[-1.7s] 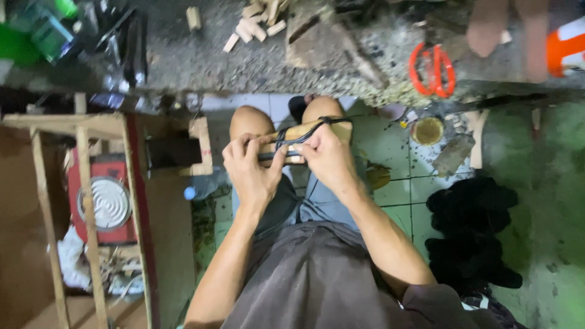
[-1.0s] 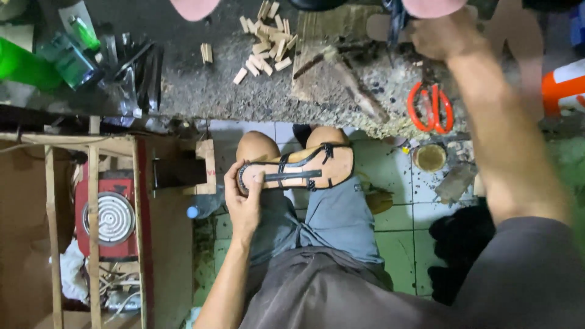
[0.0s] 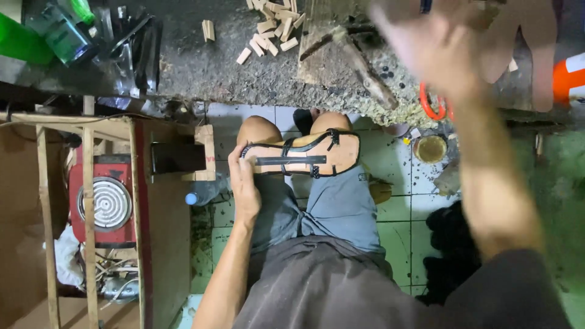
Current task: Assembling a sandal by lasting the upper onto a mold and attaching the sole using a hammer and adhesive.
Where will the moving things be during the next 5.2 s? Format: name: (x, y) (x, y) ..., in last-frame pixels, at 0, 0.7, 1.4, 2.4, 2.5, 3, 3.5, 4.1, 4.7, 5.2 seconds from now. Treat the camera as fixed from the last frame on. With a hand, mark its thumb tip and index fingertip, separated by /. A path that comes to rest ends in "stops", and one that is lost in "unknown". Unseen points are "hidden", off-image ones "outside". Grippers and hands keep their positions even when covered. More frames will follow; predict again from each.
wooden shoe last: (302, 146) (296, 156) (303, 146) (304, 141) (304, 155) (312, 214) (314, 229) (295, 193) (300, 181) (293, 183)
black strappy sandal: (301, 156) (294, 161) (301, 156) (304, 151) (307, 163) (312, 216) (314, 233) (296, 193) (300, 180) (289, 200)
pink sole piece: (430, 14) (295, 156) (303, 160) (304, 155) (308, 168) (314, 219) (315, 235) (296, 191) (300, 181) (289, 206)
left hand: (243, 161)/(245, 143) (237, 161)/(244, 142) (264, 156)/(246, 149) (261, 163)/(241, 150) (262, 180)/(241, 163) (301, 204)/(292, 176) (308, 217)/(295, 203) (308, 223)/(274, 192) (296, 180)/(282, 170) (276, 214)/(283, 178)
right hand: (405, 36)/(405, 38) (294, 171)/(287, 145) (361, 146)/(364, 144) (340, 153)/(359, 138) (326, 166)/(361, 136) (317, 203)/(318, 190) (319, 199)/(315, 205) (308, 212)/(313, 188) (300, 179)/(310, 177) (300, 197)/(333, 142)

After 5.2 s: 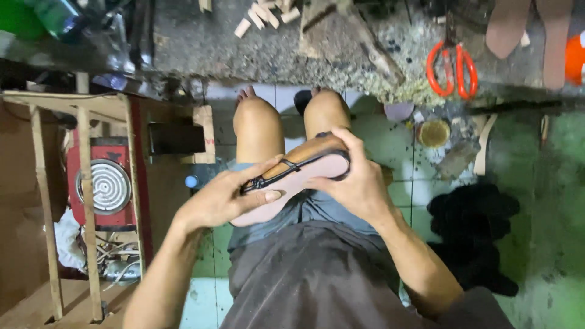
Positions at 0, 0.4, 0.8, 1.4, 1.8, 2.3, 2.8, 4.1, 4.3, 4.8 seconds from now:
wooden shoe last: (294, 163) (298, 150) (295, 148) (291, 145) (293, 150) (294, 146) (291, 139) (287, 139) (290, 141) (285, 146)
black strappy sandal: (291, 179) (298, 157) (293, 158) (291, 147) (292, 155) (294, 153) (291, 146) (286, 153) (288, 155) (291, 157)
pink sole piece: (291, 186) (301, 164) (298, 164) (295, 157) (294, 164) (299, 160) (295, 151) (283, 165) (287, 164) (290, 164)
left hand: (277, 193)/(284, 157) (302, 178)/(285, 145) (301, 167)/(285, 145) (299, 149)/(281, 146) (293, 159)/(283, 147) (299, 169)/(286, 141) (306, 161)/(282, 137) (283, 167)/(265, 136) (285, 169)/(268, 135) (324, 163)/(322, 117)
right hand: (302, 177)/(337, 120) (310, 166)/(329, 133) (306, 158)/(322, 134) (307, 163)/(320, 127) (326, 158)/(319, 134) (315, 158)/(320, 133) (321, 137)/(321, 120) (286, 161)/(293, 124) (293, 161)/(295, 127) (319, 154)/(328, 119)

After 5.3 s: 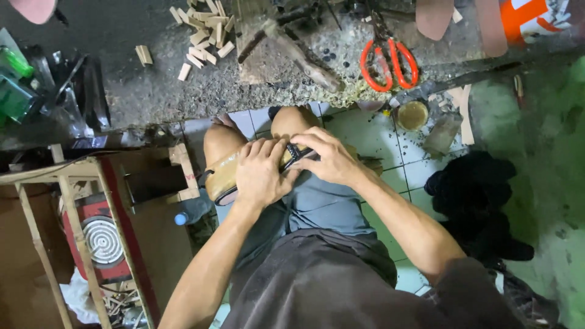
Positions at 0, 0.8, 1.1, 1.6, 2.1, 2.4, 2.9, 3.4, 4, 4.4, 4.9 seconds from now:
wooden shoe last: (256, 168) (262, 184) (270, 175) (263, 183) (263, 177) (268, 176) (267, 168) (243, 174) (240, 170) (243, 170) (246, 174)
black strappy sandal: (265, 175) (260, 192) (271, 192) (258, 201) (253, 196) (268, 193) (268, 180) (246, 177) (243, 175) (246, 172) (247, 169)
pink sole piece: (261, 185) (258, 200) (264, 201) (251, 213) (255, 207) (271, 198) (272, 186) (248, 177) (244, 175) (246, 172) (248, 167)
hammer: (297, 53) (297, 53) (297, 53) (297, 53) (297, 53) (297, 53) (297, 53) (293, 49) (280, 171) (256, 183) (298, 211)
left hand: (297, 169)/(285, 142) (256, 209)/(234, 180) (253, 212)/(238, 189) (244, 218)/(226, 196) (243, 218)/(228, 189) (266, 208)/(249, 180) (269, 192)/(249, 177) (256, 194)/(231, 159) (254, 190)/(226, 166) (254, 191)/(228, 170) (233, 168)/(232, 165)
right hand: (294, 164)/(289, 141) (265, 209)/(259, 164) (240, 212)/(242, 184) (236, 219)/(231, 188) (236, 215)/(232, 187) (282, 200)/(280, 161) (279, 180)/(278, 157) (287, 59)/(301, 47) (266, 187)/(283, 188) (255, 196)/(269, 198) (290, 209)/(297, 214)

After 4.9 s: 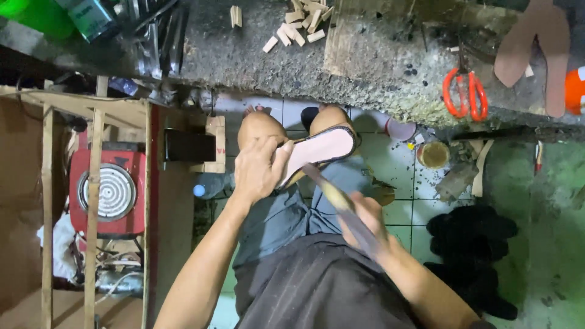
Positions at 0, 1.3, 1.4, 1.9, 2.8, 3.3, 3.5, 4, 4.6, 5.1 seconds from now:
wooden shoe last: (300, 160) (301, 166) (307, 167) (313, 169) (287, 198) (302, 204) (305, 207) (311, 207) (286, 202) (275, 204)
black strappy sandal: (302, 155) (304, 173) (310, 175) (315, 184) (284, 195) (302, 203) (306, 206) (313, 209) (265, 195) (252, 195)
pink sole piece: (303, 154) (308, 174) (312, 181) (317, 190) (284, 195) (302, 204) (307, 207) (315, 211) hidden hidden
hammer: (346, 208) (350, 152) (375, 100) (407, 78) stops
left hand: (291, 150)/(286, 148) (297, 167)/(293, 158) (306, 187)/(298, 167) (315, 199)/(305, 174) (268, 186)/(261, 175) (303, 199)/(293, 178) (310, 202)/(299, 177) (295, 175)/(302, 181) (210, 154)/(236, 134) (232, 163)/(239, 149)
right hand: (337, 204)/(345, 210) (352, 158)/(374, 161) (369, 123)/(397, 125) (321, 194)/(315, 158) (302, 213)/(300, 186) (308, 199)/(303, 187) (317, 192)/(312, 180) (323, 186)/(317, 188) (292, 226)/(293, 173) (286, 236)/(277, 184)

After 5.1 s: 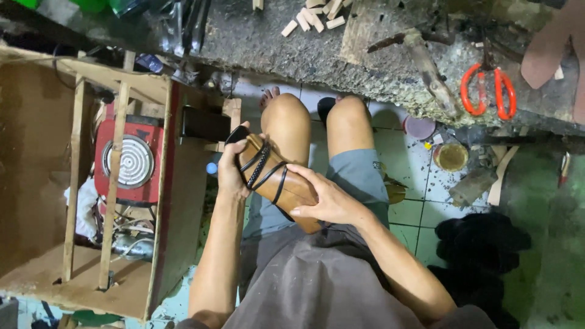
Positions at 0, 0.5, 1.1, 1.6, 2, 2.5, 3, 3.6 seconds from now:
wooden shoe last: (282, 183) (297, 178) (321, 224) stops
black strappy sandal: (261, 171) (267, 144) (290, 95) (296, 112) (359, 53) hidden hidden hidden
left hand: (245, 138)/(254, 126) (290, 169)/(263, 142) (241, 136)/(295, 104) (300, 180)/(304, 175) (322, 183)/(324, 155) (323, 182)/(326, 172) (319, 177)/(324, 168) (190, 144)/(267, 94)
right hand: (287, 212)/(286, 164) (310, 214)/(306, 160) (312, 179)/(310, 166) (315, 183)/(319, 179) (412, 199)/(433, 184) unknown

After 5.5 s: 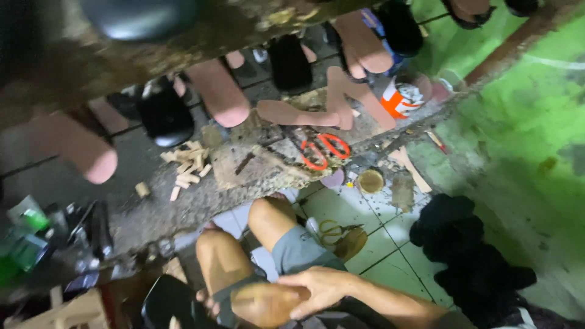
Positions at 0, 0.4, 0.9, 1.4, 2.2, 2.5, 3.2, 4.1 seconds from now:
wooden shoe last: (270, 303) (227, 292) (240, 255) (238, 257) (240, 287) (243, 290) (245, 309) (232, 287)
black insole with tan underside: (169, 303) (178, 281) (242, 267) (240, 270) (244, 308) (246, 320) (256, 327) (223, 308)
black elastic band: hidden hidden hidden hidden (252, 259) (259, 251) (265, 301) hidden
left hand: (175, 316)/(202, 297) (203, 281)/(216, 260) (210, 305)/(193, 301) (208, 302)/(191, 300) (257, 312)/(238, 254) (268, 301)/(238, 259) (260, 328)/(252, 269) (201, 295)/(204, 260)
right hand: (296, 317)/(278, 278) (249, 310)/(235, 262) (279, 236)/(272, 212) (271, 237)/(266, 222) (269, 262)/(262, 238) (281, 237)/(275, 230) (279, 246)/(248, 270) (274, 322)/(269, 279)

